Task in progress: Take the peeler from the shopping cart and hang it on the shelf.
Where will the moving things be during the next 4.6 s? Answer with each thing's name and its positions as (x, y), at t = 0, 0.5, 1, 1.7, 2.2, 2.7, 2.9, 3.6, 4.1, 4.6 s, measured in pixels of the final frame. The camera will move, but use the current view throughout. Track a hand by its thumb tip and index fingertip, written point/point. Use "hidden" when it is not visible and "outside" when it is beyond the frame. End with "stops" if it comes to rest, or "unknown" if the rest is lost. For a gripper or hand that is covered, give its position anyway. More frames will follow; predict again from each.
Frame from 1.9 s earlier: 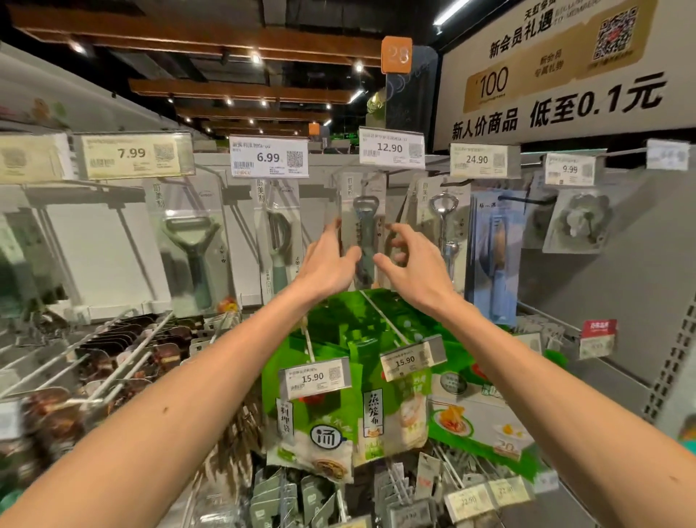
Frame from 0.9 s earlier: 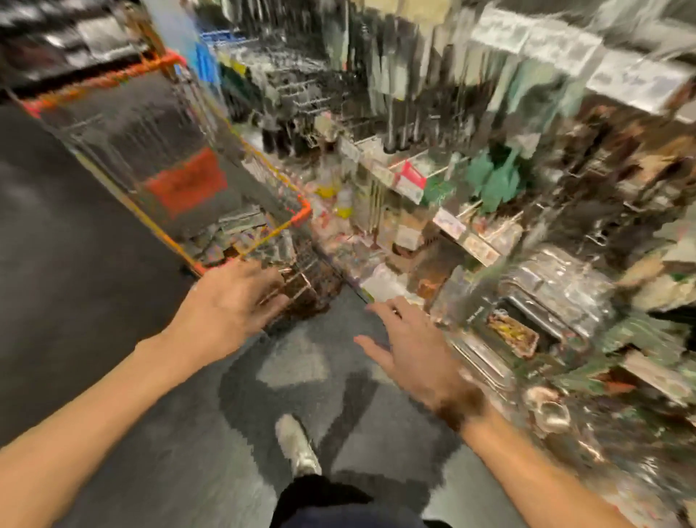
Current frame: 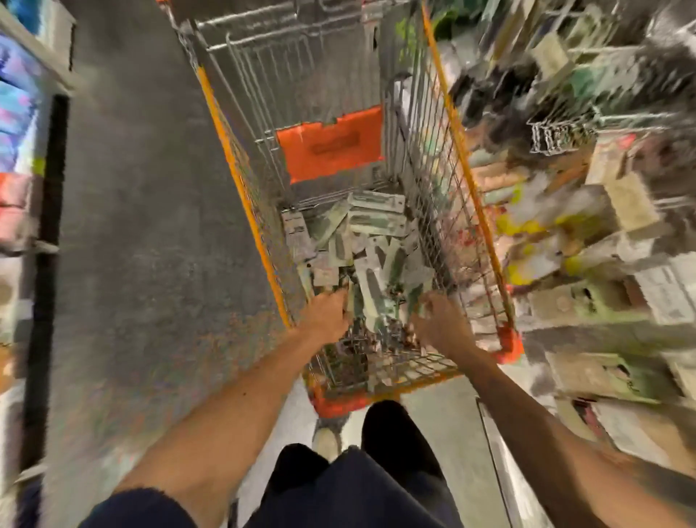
green-handled metal dish clamp on card: hidden (373, 289) (375, 288) (380, 300) (366, 301) (265, 403) outside hidden hidden hidden
green-handled metal dish clamp on card: (391, 265) (391, 265) (390, 265) (388, 258) (370, 245) (341, 276) (511, 423) hidden hidden hidden
green straight peeler in blister pack: hidden (409, 244) (400, 257) (398, 257) (390, 244) (395, 284) (621, 466) hidden hidden hidden
left hand: (349, 309)/(344, 296) (374, 274)/(355, 277) (375, 269)/(359, 265) (387, 265)/(381, 265) (369, 255)/(366, 251) (314, 324)/(313, 311) (427, 509)/(443, 450) unknown
right hand: (410, 315)/(420, 310) (406, 263)/(413, 260) (385, 264)/(402, 268) (384, 267)/(394, 263) (378, 255)/(386, 251) (329, 325)/(338, 299) (464, 480)/(495, 424) unknown

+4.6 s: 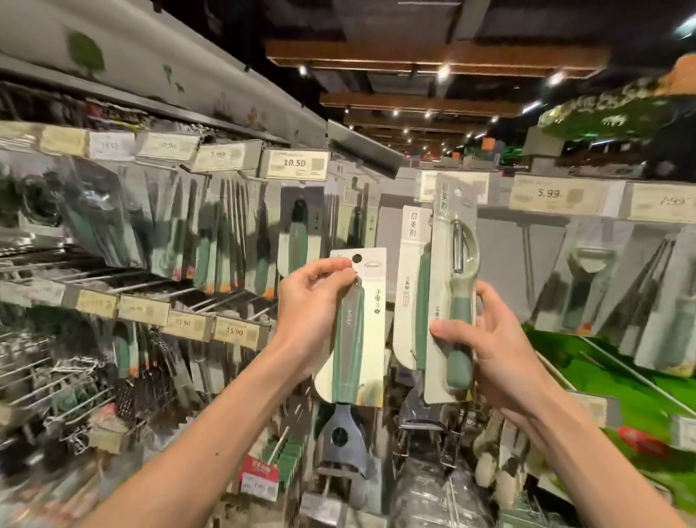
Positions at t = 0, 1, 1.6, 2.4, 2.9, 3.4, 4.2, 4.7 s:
green-handled metal dish clamp on card: (351, 354) (342, 265) (347, 246) hidden hidden hidden hidden hidden
green-handled metal dish clamp on card: (414, 310) (393, 281) (384, 279) (349, 283) (346, 251) (353, 246) hidden hidden
green straight peeler in blister pack: (455, 292) (416, 258) (406, 255) (394, 266) (403, 267) (404, 274) (575, 351) outside
left hand: (350, 274)/(353, 264) (350, 213)/(346, 199) (344, 225)/(341, 214) (349, 272)/(333, 245) (340, 223)/(345, 200) (357, 237)/(353, 210) (573, 327)/(578, 310) outside
right hand: (431, 332)/(440, 282) (404, 301)/(419, 261) (396, 296)/(411, 255) (381, 302)/(399, 265) (391, 303)/(413, 265) (392, 301)/(412, 271) (591, 340)/(617, 316) outside

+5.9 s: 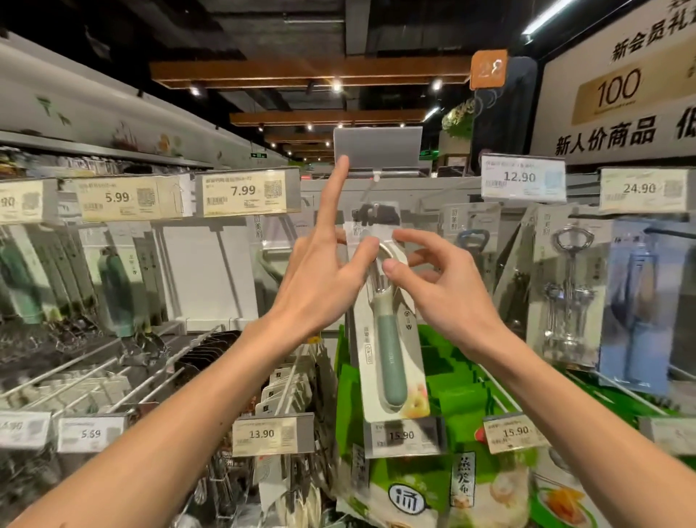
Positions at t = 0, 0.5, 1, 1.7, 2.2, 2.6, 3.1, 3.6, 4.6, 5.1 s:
green straight peeler in blister pack: (387, 318) (373, 294) (369, 278) stops
white 6.99 hinged price tag: (377, 148) (376, 197) stops
left hand: (377, 234)/(343, 148) (364, 294)/(361, 263) (255, 403)/(255, 407) unknown
right hand: (385, 258)/(392, 226) (371, 306)/(388, 255) (293, 483)/(306, 458) unknown

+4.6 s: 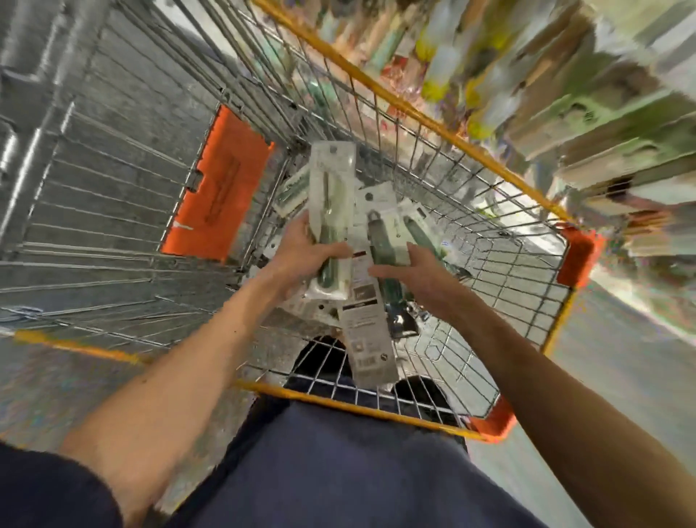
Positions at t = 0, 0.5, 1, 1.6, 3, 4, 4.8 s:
green straight peeler in blister pack: (331, 221) (562, 347) hidden hidden hidden hidden hidden
green straight peeler in blister pack: (367, 321) (547, 521) outside outside hidden hidden hidden
green-handled metal dish clamp on card: (385, 259) (584, 424) outside outside hidden hidden hidden
left hand: (349, 256)/(338, 226) (573, 413)/(570, 350) unknown
right hand: (371, 270)/(368, 258) (538, 485)/(560, 452) outside unknown

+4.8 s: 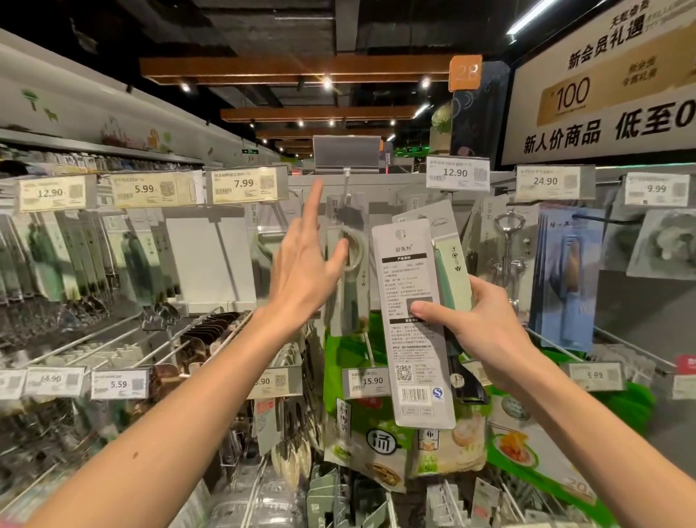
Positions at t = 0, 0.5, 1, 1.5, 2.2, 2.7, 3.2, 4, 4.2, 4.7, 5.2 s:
green straight peeler in blister pack: (413, 324) (379, 357) (360, 354) (352, 360) (354, 284) (351, 271) (349, 245) hidden hidden hidden hidden
green-handled metal dish clamp on card: (448, 294) (417, 324) (403, 349) (423, 340) (425, 316) (425, 308) (400, 351) (9, 341) outside outside outside
white 6.99 hinged price tag: (347, 152) (347, 152) (347, 152) (347, 152) (352, 168) (349, 152) (347, 185) hidden hidden hidden hidden
left hand: (348, 235)/(320, 179) (367, 316)/(361, 312) (351, 290)/(351, 281) (340, 296)/(374, 302) (333, 222)/(329, 163) (330, 222)/(314, 161) (360, 293)/(369, 302) (48, 306)/(45, 294) outside outside outside
right hand: (412, 305)/(421, 279) (386, 326)/(392, 307) (394, 322)/(382, 317) (415, 311)/(401, 306) (416, 294)/(405, 292) (416, 288)/(405, 287) (390, 331)/(394, 319) (56, 350)/(65, 297) (3, 327)/(19, 279) outside outside/(14, 245)

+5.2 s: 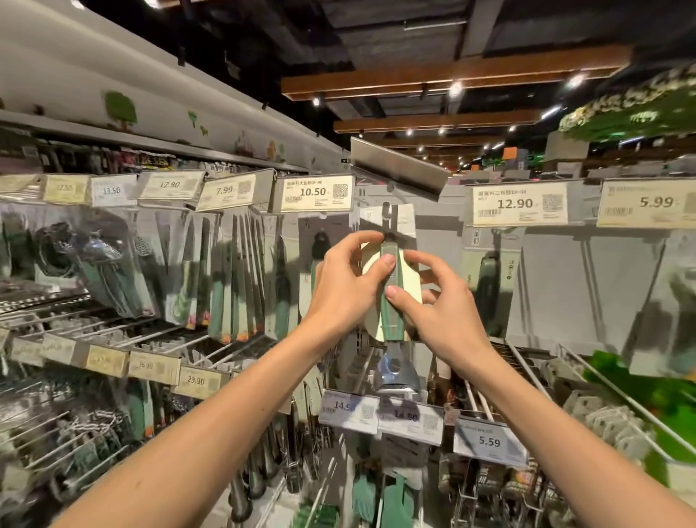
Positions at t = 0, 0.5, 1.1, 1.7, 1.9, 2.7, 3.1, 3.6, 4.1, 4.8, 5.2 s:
green-handled metal dish clamp on card: (391, 294) (386, 284) (386, 345) hidden hidden hidden hidden hidden hidden hidden hidden
left hand: (390, 252)/(385, 233) (380, 285)/(382, 236) outside outside outside outside outside outside outside outside unknown
right hand: (386, 287)/(400, 249) (387, 292)/(400, 257) outside outside outside outside outside outside outside outside outside

